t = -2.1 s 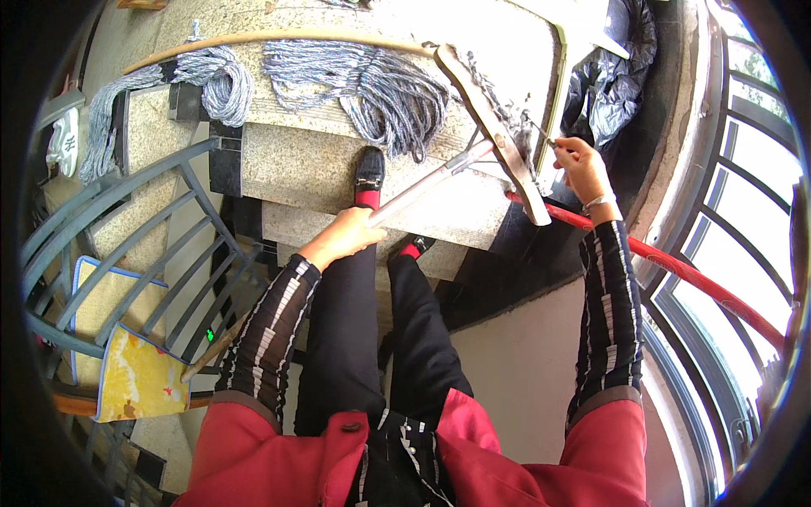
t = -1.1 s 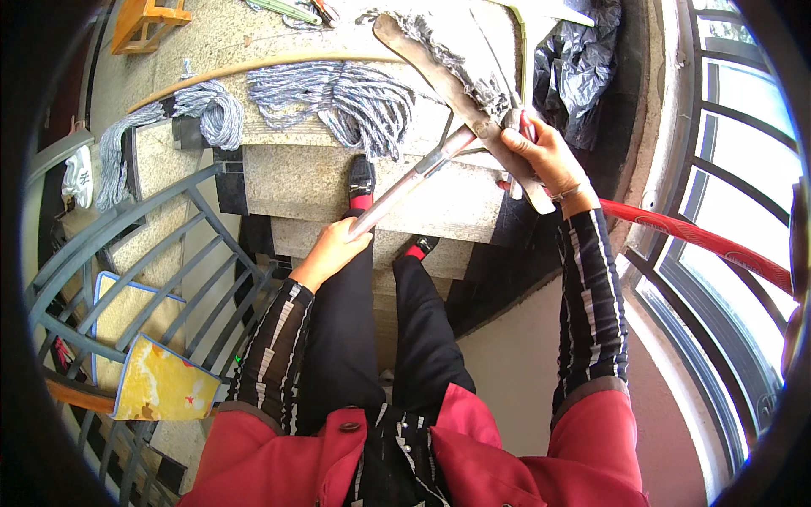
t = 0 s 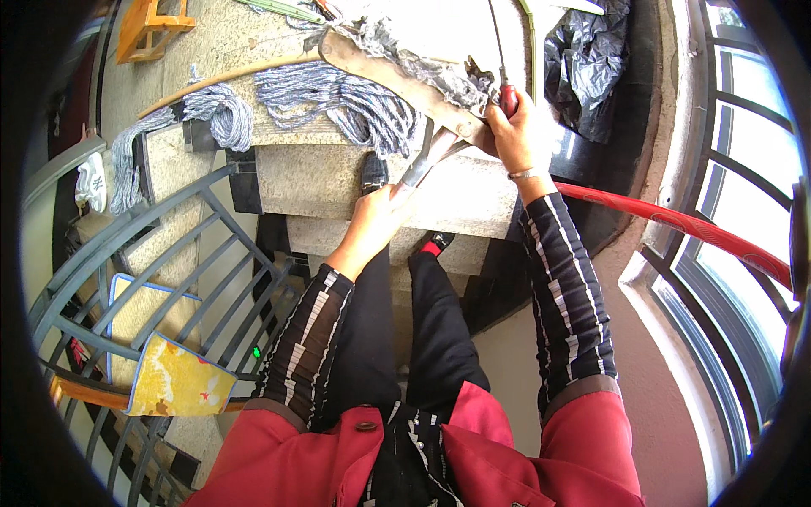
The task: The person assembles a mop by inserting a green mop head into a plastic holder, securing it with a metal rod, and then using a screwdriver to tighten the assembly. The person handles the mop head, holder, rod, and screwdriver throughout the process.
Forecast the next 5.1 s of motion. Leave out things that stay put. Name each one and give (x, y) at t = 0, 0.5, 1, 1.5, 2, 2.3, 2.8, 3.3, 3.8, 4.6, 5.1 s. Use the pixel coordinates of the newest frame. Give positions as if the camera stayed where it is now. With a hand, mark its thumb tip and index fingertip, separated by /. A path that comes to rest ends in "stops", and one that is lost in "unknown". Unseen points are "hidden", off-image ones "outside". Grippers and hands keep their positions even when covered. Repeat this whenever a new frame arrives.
wooden mop with worn gray rags: (433, 114) (384, 179) (379, 162) (389, 142) (375, 156) (364, 156) (375, 144) (374, 139) (352, 154) (366, 149) (354, 197)
red-handled screwdriver: (503, 74) (538, 63) (538, 62) (470, 95) (558, 67) (549, 56) (508, 91) (536, 74) (553, 65) (477, 96) (583, 49)
left hand: (411, 203)/(402, 196) (382, 231)/(374, 226) (376, 217)/(369, 212) (385, 205)/(372, 211) (375, 217)/(366, 218) (368, 217)/(358, 221) (375, 204)/(363, 215) (374, 201)/(362, 213) (361, 209)/(348, 222) (369, 212)/(356, 223) (364, 234)/(357, 227)
right hand: (489, 102)/(504, 93) (525, 91)/(541, 84) (521, 88)/(535, 85) (456, 155)/(470, 132) (516, 99)/(528, 99) (526, 78)/(539, 74) (482, 141)/(496, 130) (504, 107)/(518, 107) (536, 88)/(542, 85) (490, 148)/(494, 135) (568, 75)/(575, 71)

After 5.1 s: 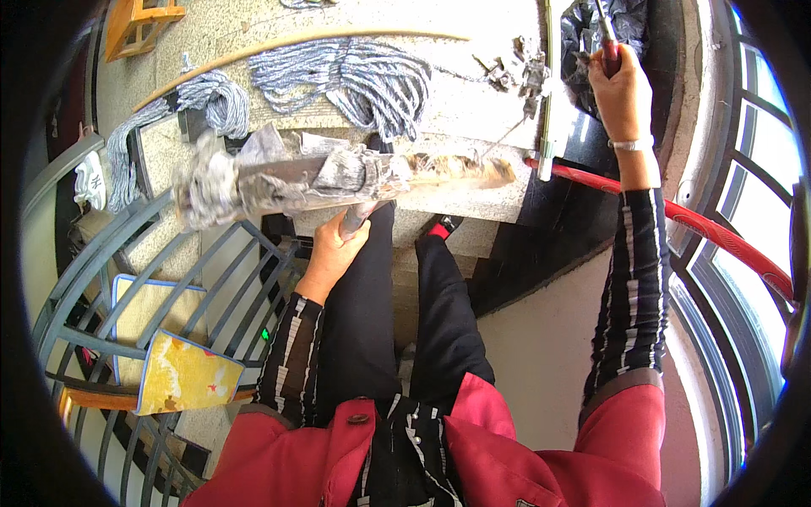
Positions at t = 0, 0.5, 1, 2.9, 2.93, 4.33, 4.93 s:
wooden mop with worn gray rags: (357, 184) (353, 166) (364, 206) (375, 119) (375, 119) (385, 130) (384, 117)
red-handled screwdriver: (606, 30) (570, 63) (544, 105) (485, 239) (482, 237) (485, 242) (462, 219)
left hand: (369, 223)/(361, 215) (366, 201)/(358, 203) (382, 201)/(372, 202) (411, 158)/(399, 160) (411, 158)/(400, 159) (416, 159)/(407, 166) (412, 158)/(402, 153)
right hand: (589, 57)/(596, 54) (552, 97)/(563, 94) (515, 125)/(513, 126) (540, 299)/(539, 259) (537, 299)/(534, 259) (531, 320)/(533, 268) (493, 280)/(495, 233)

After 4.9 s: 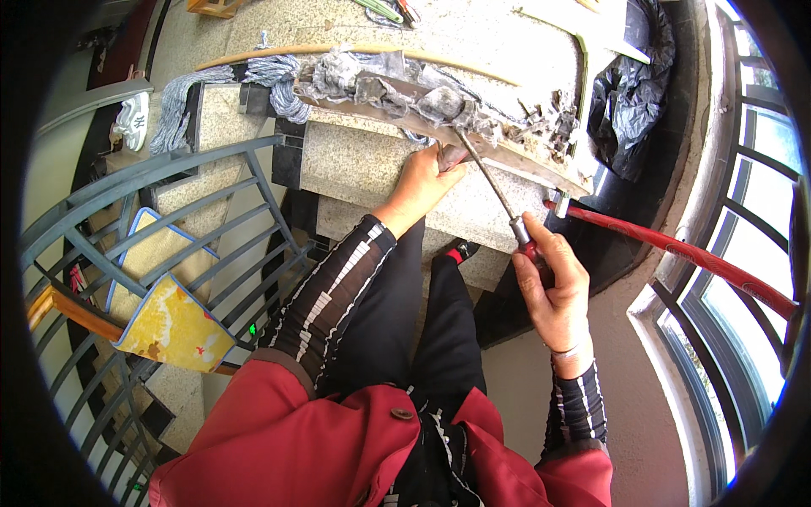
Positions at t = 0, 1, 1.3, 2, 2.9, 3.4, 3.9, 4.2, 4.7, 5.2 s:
wooden mop with worn gray rags: (446, 129) (456, 112) (456, 115) (455, 101) (459, 111) (465, 101) (462, 111) (458, 119) (458, 104) (461, 99)
red-handled screwdriver: (506, 205) (478, 205) (486, 198) (461, 177) (474, 180) (461, 167) (514, 185) (518, 197) (484, 173) (477, 164)
left hand: (462, 167)/(453, 162) (476, 146)/(469, 138) (474, 151)/(464, 145) (467, 141)/(458, 134) (474, 147)/(467, 138) (477, 136)/(469, 129) (474, 141)/(465, 136) (471, 144)/(461, 148) (475, 131)/(461, 129) (480, 126)/(468, 120)
right hand: (521, 260)/(529, 218) (496, 272)/(504, 228) (503, 265)/(511, 218) (469, 250)/(482, 199) (487, 240)/(496, 190) (461, 225)/(481, 180) (532, 253)/(540, 203) (537, 259)/(541, 209) (484, 223)/(501, 183) (464, 205)/(480, 174)

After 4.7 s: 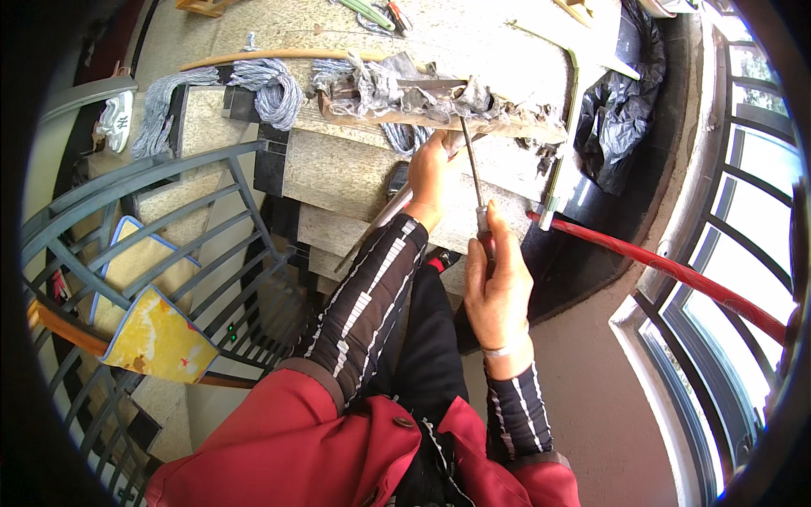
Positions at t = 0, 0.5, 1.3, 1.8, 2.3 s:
wooden mop with worn gray rags: (450, 119) (453, 114) (461, 122) (470, 127) (474, 130)
red-handled screwdriver: (479, 196) (469, 184) (511, 234) (494, 251) (502, 253)
left hand: (466, 147)/(452, 144) (471, 142)/(459, 135) (483, 157)/(476, 146) (489, 166)/(488, 144) (494, 170)/(484, 153)
right hand: (477, 245)/(495, 207) (454, 224)/(472, 193) (526, 296)/(531, 252) (523, 316)/(523, 276) (526, 315)/(525, 271)

